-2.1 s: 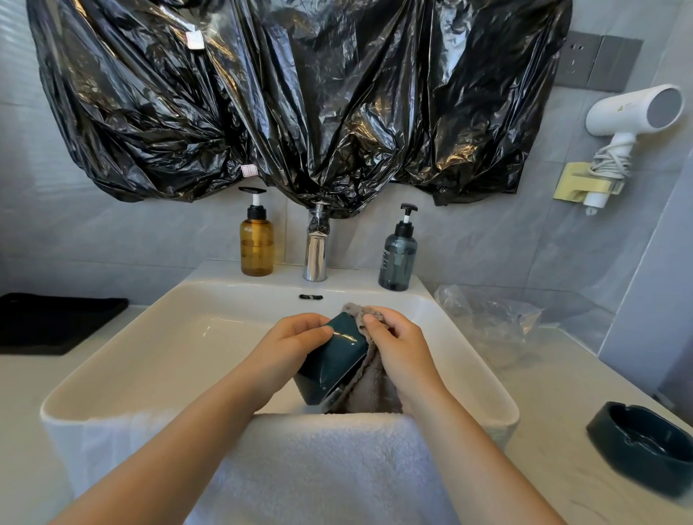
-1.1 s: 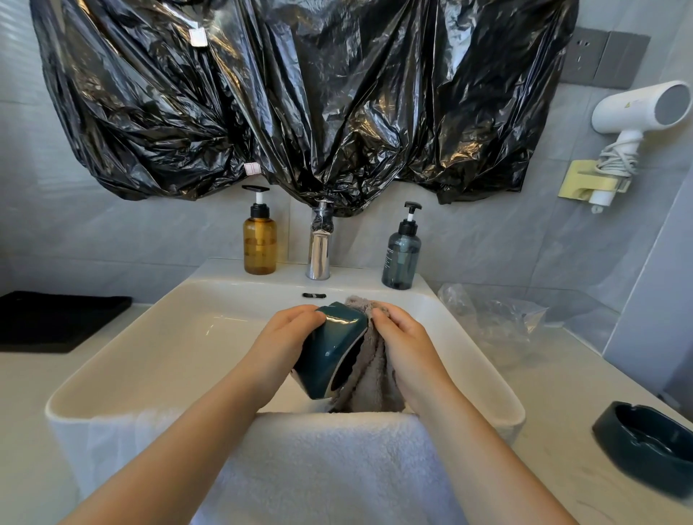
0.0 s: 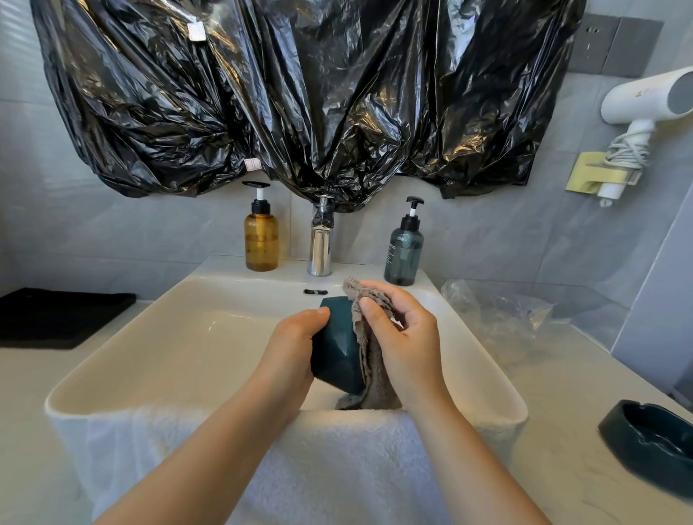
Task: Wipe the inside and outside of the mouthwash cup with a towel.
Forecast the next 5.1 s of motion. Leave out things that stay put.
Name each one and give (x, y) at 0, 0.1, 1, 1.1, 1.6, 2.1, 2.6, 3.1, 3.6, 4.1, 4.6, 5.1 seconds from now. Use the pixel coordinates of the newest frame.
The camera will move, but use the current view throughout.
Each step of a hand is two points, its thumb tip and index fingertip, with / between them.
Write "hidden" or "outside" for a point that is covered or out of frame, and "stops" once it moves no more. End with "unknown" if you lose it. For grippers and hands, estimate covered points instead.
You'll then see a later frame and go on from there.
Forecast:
dark teal faceted cup: (338, 345) (335, 346) (314, 322) (318, 327) (326, 336) (295, 322) (309, 322) (322, 333) (322, 338) (316, 332) (323, 341) (308, 341)
small gray-brown towel: (374, 357) (374, 360) (371, 360) (370, 358) (366, 361) (353, 373) (357, 370) (367, 370) (366, 368) (361, 377) (365, 363) (376, 384)
left hand: (327, 311)/(341, 315) (326, 314)/(341, 317) (294, 300)/(306, 295) (300, 306)/(313, 302) (314, 310)/(328, 314) (279, 305)/(298, 301) (279, 303)/(302, 293) (303, 307)/(319, 304) (306, 310)/(322, 311) (296, 307)/(313, 304) (307, 310)/(326, 312) (291, 308)/(297, 317)
right hand: (364, 296)/(360, 279) (365, 293)/(359, 281) (387, 301)/(383, 292) (377, 296)/(376, 286) (355, 301)/(346, 295) (328, 332)/(327, 329) (355, 323)/(349, 321) (357, 318)/(357, 319) (351, 311)/(341, 301) (351, 330)/(342, 327) (356, 312)/(346, 304) (375, 371)/(389, 342)

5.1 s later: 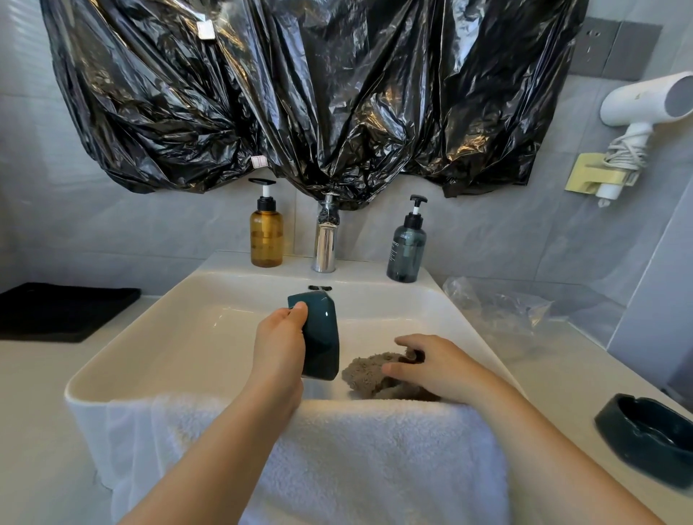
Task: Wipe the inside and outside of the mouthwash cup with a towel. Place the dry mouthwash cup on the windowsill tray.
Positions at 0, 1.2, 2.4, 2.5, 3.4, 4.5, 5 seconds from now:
dark teal faceted cup: (317, 334) (334, 344) (399, 352) (409, 378) (394, 480) outside outside
small gray-brown towel: (381, 377) (516, 380) outside outside outside hidden hidden
left hand: (300, 302)/(306, 311) (325, 307)/(333, 321) (395, 366)/(376, 380) (399, 408)/(376, 411) (324, 430)/(318, 425) outside outside
right hand: (381, 365)/(393, 336) (505, 338)/(521, 361) (476, 337)/(458, 354) (464, 332)/(442, 356) (441, 399)/(421, 449) (31, 378)/(50, 388) (48, 314)/(62, 322)

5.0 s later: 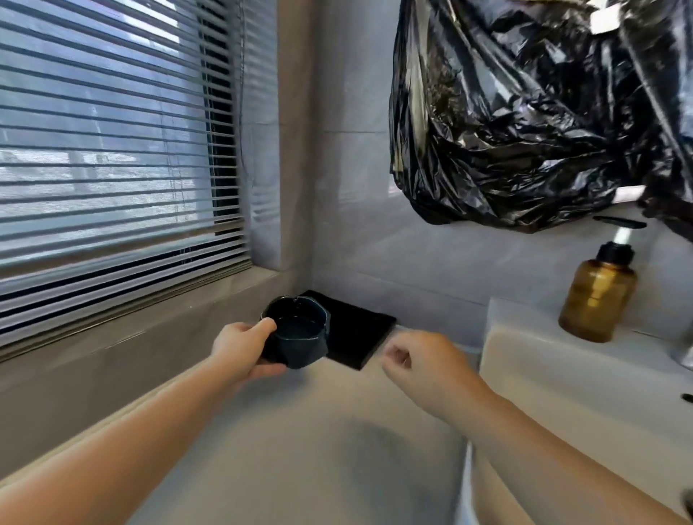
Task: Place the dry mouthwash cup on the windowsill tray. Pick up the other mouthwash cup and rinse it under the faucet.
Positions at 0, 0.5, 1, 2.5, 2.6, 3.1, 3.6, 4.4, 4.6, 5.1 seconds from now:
dark teal faceted cup: (296, 331) (317, 311) (319, 311) (303, 303) stops
left hand: (276, 326)/(274, 334) (305, 303)/(291, 310) (308, 304)/(301, 314) (321, 330)/(317, 304) (322, 331)/(319, 305) (322, 369)/(325, 341) outside unknown
right hand: (382, 356)/(393, 370) (381, 357)/(380, 351) (381, 355)/(377, 337) (382, 359)/(383, 336) (383, 358)/(383, 335) (405, 349)/(407, 347) outside unknown

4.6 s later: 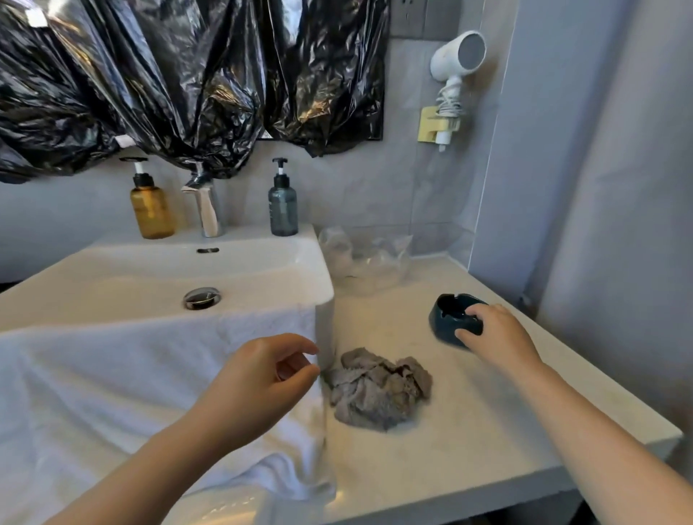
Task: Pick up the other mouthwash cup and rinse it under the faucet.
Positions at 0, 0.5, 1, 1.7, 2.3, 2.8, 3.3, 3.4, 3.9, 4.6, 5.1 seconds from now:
dark teal faceted cup: (457, 319) (458, 318) (407, 295) (265, 377) (186, 269) (181, 227) (181, 231) (183, 232) (187, 230) (197, 246) (189, 247)
chrome faucet handle: (198, 168) (198, 168) (198, 168) (198, 168) (198, 168) (198, 168) (198, 168) (195, 165) (195, 159) (190, 153) (190, 153)
left hand: (314, 365)/(323, 353) (328, 356)/(336, 343) (310, 336)/(316, 338) (233, 349)/(247, 363) (157, 256)/(159, 265) (167, 219)/(162, 225) (167, 224)/(165, 223) (168, 223)/(165, 222) (171, 222)/(172, 223) (185, 227)/(190, 234) (178, 226)/(179, 233)
right hand: (458, 333)/(467, 312) (455, 329)/(466, 324) (417, 314)/(429, 311) (308, 398)/(311, 381) (273, 294)/(275, 293) (229, 230)/(233, 236) (185, 159)/(196, 161) (177, 154)/(190, 150) (183, 147)/(192, 155) (217, 184)/(225, 199) (215, 221)/(216, 239)

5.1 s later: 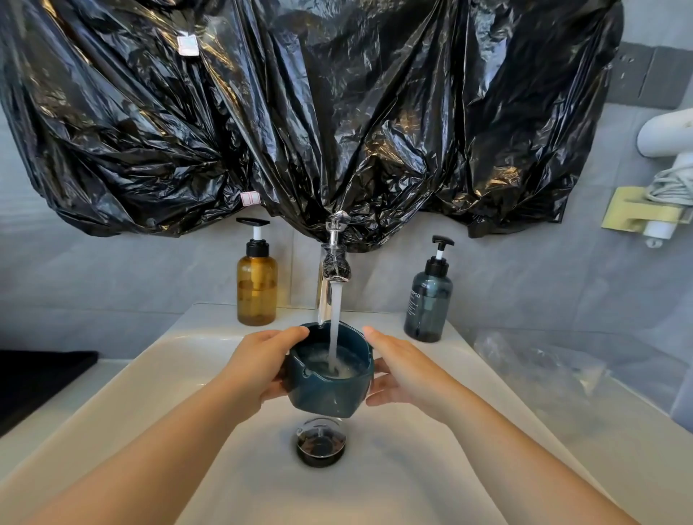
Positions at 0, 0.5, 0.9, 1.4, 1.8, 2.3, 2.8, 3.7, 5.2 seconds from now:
dark teal faceted cup: (328, 369) (346, 385) (349, 384) (371, 355) (391, 303) (343, 347) (332, 344) (335, 351) (339, 378)
left hand: (310, 328)/(309, 337) (285, 313)/(282, 330) (278, 310)/(276, 325) (280, 312)/(279, 327) (282, 312)/(283, 328) (301, 322)/(295, 352) (320, 332)/(307, 345) (337, 337)/(318, 345) (284, 316)/(279, 337)
right hand: (362, 326)/(349, 345) (372, 343)/(360, 364) (377, 344)/(367, 365) (373, 325)/(381, 301) (385, 314)/(394, 268) (375, 326)/(363, 327) (361, 339)/(345, 351) (361, 368)/(348, 371) (368, 343)/(353, 363)

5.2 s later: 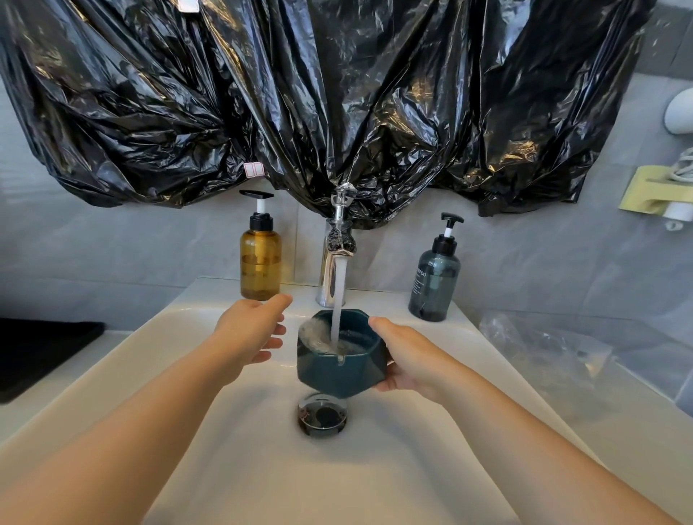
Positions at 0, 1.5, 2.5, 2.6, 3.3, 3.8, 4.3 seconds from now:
dark teal faceted cup: (341, 353) (324, 326) (323, 326) (318, 340) (320, 343) (323, 332) (325, 329)
left hand: (287, 290)/(282, 311) (313, 301)/(307, 311) (319, 301)/(298, 305) (318, 297)/(300, 302) (324, 301)/(306, 306) (326, 308)/(307, 314) (324, 307)/(305, 317)
right hand: (371, 320)/(356, 338) (359, 308)/(346, 330) (351, 346)/(343, 355) (351, 337)/(343, 341) (351, 334)/(347, 334) (351, 342)/(343, 350) (353, 339)/(343, 346)

